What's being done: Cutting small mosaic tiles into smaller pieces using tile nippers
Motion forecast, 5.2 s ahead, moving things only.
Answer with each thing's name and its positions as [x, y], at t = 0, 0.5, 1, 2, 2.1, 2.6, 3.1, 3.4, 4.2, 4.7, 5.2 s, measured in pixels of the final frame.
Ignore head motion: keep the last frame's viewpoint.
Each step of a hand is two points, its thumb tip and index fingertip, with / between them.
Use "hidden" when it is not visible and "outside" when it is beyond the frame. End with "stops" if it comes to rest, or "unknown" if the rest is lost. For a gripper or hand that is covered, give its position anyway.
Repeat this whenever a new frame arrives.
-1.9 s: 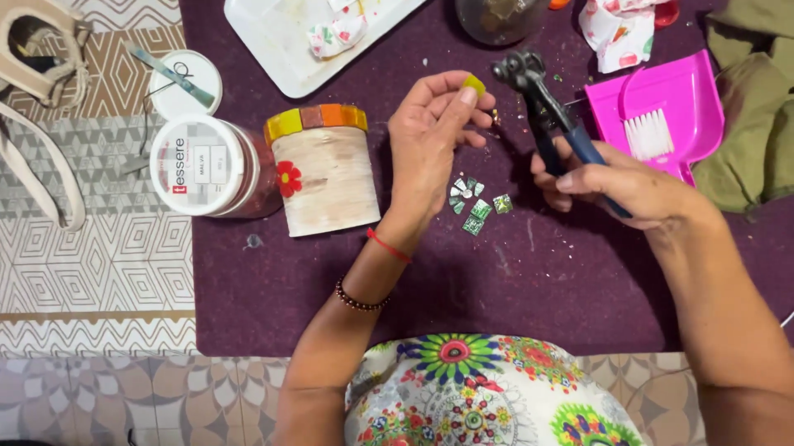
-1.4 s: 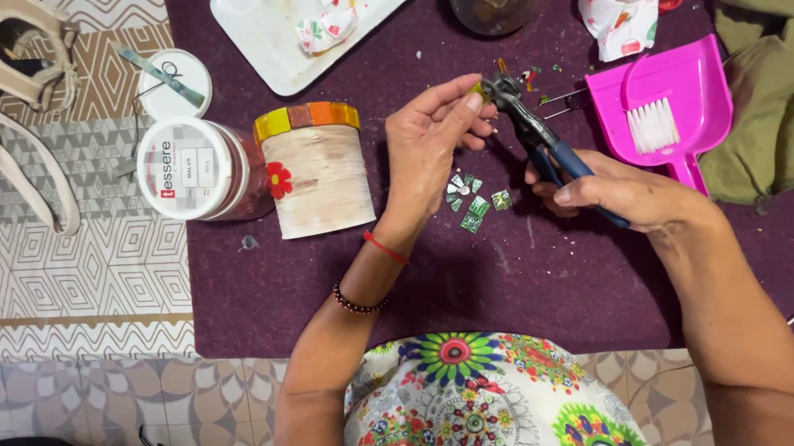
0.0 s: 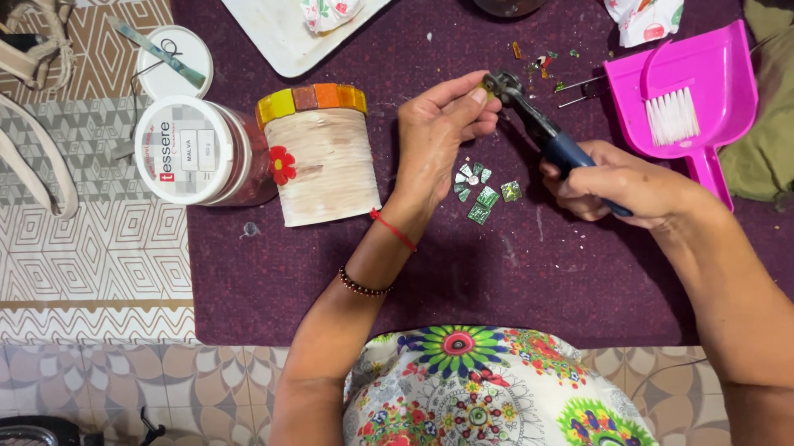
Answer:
blue-handled tile nippers: [550, 136] [568, 113] [565, 118] [547, 141] [546, 141] [544, 141] [545, 140] [551, 136] [563, 120] [557, 134] [554, 136]
right hand: [563, 197]/[558, 182] [592, 170]/[562, 164] [602, 170]/[530, 180] [560, 199]/[523, 187] [560, 201]/[526, 189] [559, 202]/[545, 189] [559, 202]/[549, 186] [561, 197]/[559, 182] [586, 184]/[546, 174] [579, 196]/[532, 184] [581, 198]/[529, 183]

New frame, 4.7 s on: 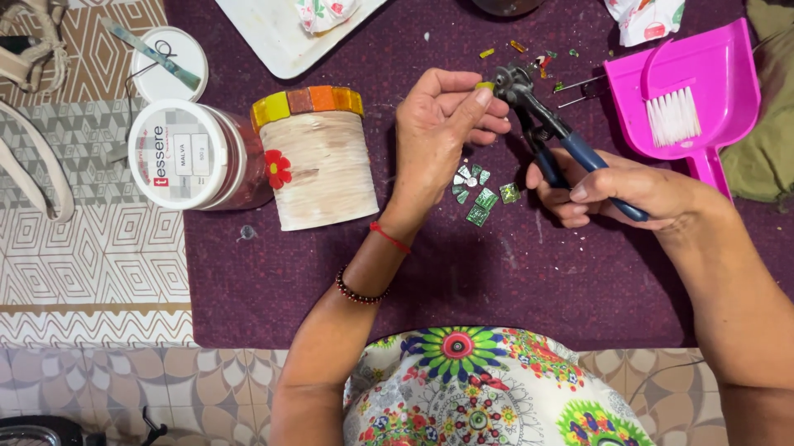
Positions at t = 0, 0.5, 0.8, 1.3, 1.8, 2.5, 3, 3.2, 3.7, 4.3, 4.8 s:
right hand: [577, 199]/[530, 187] [579, 201]/[527, 185] [577, 197]/[530, 185] [578, 203]/[527, 189] [574, 205]/[532, 191] [567, 206]/[548, 190] [577, 206]/[539, 191] [576, 213]/[525, 200] [573, 216]/[521, 198] [575, 216]/[528, 199] [572, 213]/[535, 193]

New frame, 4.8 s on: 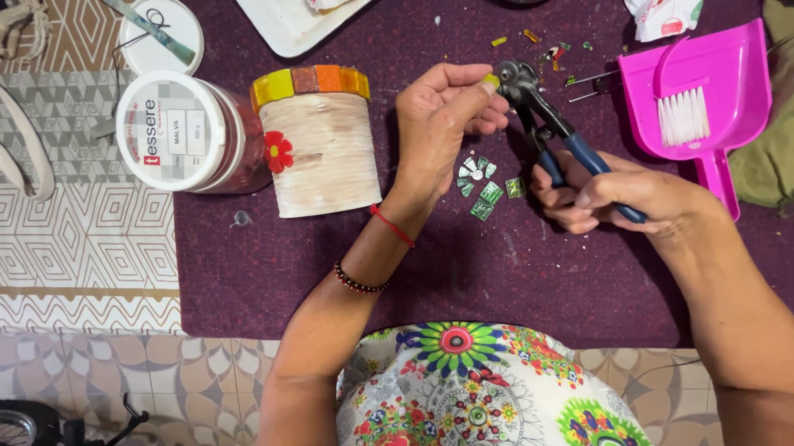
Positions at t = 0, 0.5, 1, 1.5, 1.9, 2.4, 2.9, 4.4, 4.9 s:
blue-handled tile nippers: [556, 134] [557, 138] [556, 136] [557, 138] [556, 139] [574, 122] [579, 119] [558, 136] [558, 135]
right hand: [584, 210]/[546, 188] [590, 214]/[530, 195] [584, 212]/[541, 192] [587, 212]/[538, 194] [587, 214]/[546, 192] [599, 197]/[559, 177] [605, 200]/[559, 177] [574, 211]/[553, 188] [577, 208]/[552, 185]

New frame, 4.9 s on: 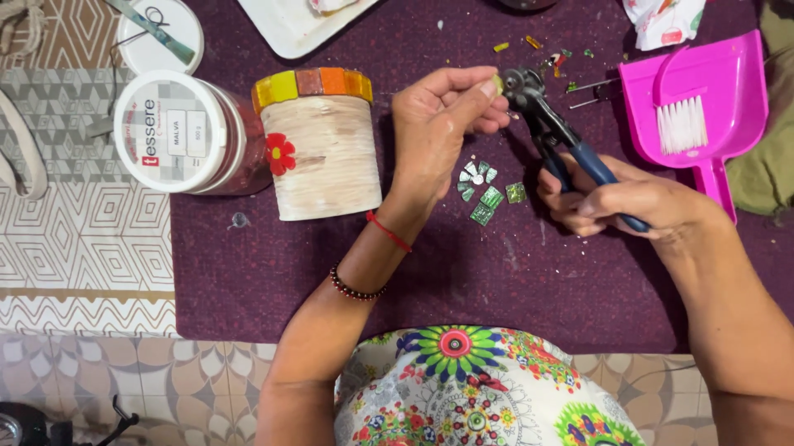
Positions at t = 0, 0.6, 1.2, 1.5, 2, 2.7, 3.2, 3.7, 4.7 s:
blue-handled tile nippers: [560, 141] [561, 145] [567, 135] [569, 141] [580, 125] [561, 144] stops
left hand: [495, 86]/[497, 74] [499, 89]/[503, 79] [499, 89]/[503, 72] [497, 94]/[500, 66] [496, 79]/[497, 63] [493, 99]/[498, 84] [493, 103]/[497, 88] [491, 102]/[495, 87] [494, 96]/[492, 91]
right hand: [578, 214]/[553, 191] [589, 220]/[554, 193] [594, 208]/[562, 186] [600, 214]/[556, 191] [603, 202]/[561, 180] [593, 217]/[545, 197] [587, 221]/[548, 198] [574, 222]/[550, 198] [587, 221]/[542, 196]

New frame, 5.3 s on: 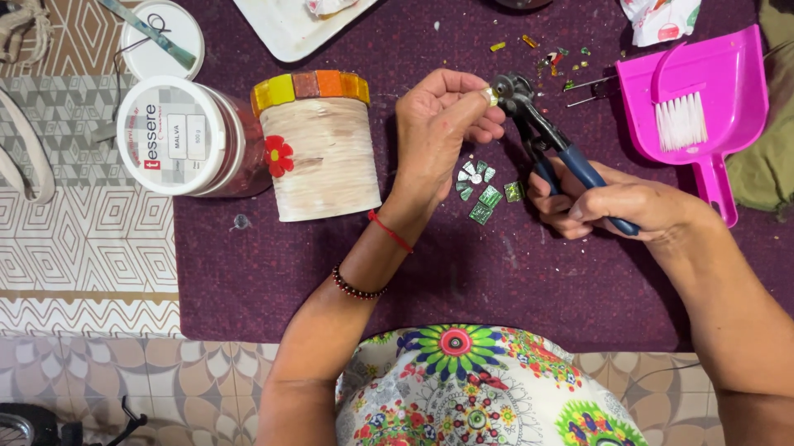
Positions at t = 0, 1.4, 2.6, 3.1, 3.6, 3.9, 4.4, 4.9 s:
small yellow glass tile: [491, 95] [491, 90] [489, 91] [490, 91] [490, 93] [489, 91] [491, 87] [502, 79]
blue-handled tile nippers: [551, 146] [551, 144] [548, 144] [552, 143] [551, 145] [551, 144] [553, 141] [574, 119]
left hand: [487, 96]/[487, 91] [488, 89]/[484, 87] [485, 90]/[481, 89] [485, 95]/[481, 90] [483, 100]/[481, 90] [482, 98]/[479, 90] [486, 92]/[484, 84] [509, 89]/[499, 70]
right hand: [578, 221]/[544, 196] [583, 219]/[533, 197] [568, 223]/[534, 199] [576, 221]/[537, 195] [570, 222]/[538, 196] [573, 223]/[537, 196] [579, 212]/[539, 189] [600, 197]/[554, 173]

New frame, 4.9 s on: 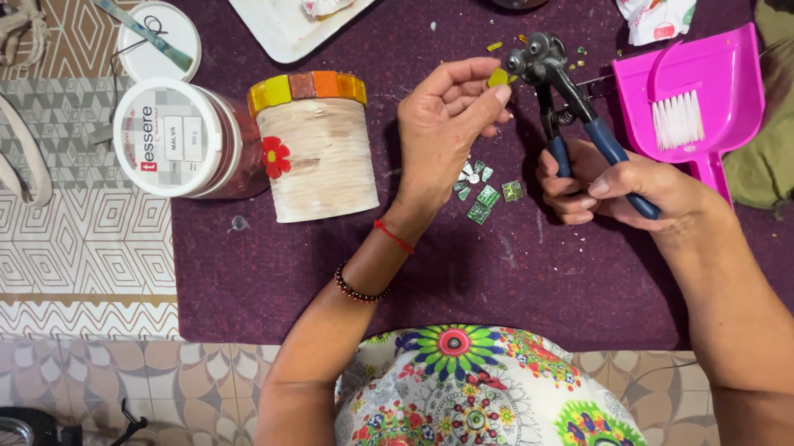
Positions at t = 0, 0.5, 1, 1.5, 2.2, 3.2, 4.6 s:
blue-handled tile nippers: [571, 119] [567, 122] [566, 127] [559, 132] [555, 142] stops
left hand: [507, 90]/[496, 71] [502, 92]/[490, 62] [498, 86]/[499, 73] [500, 86]/[495, 77] [496, 92]/[497, 84] [491, 95]/[491, 85] [494, 89]/[492, 85]
right hand: [598, 196]/[551, 173] [591, 199]/[550, 175] [589, 201]/[546, 177] [584, 208]/[542, 187] [585, 216]/[544, 186] [577, 217]/[544, 193] [576, 219]/[534, 194]

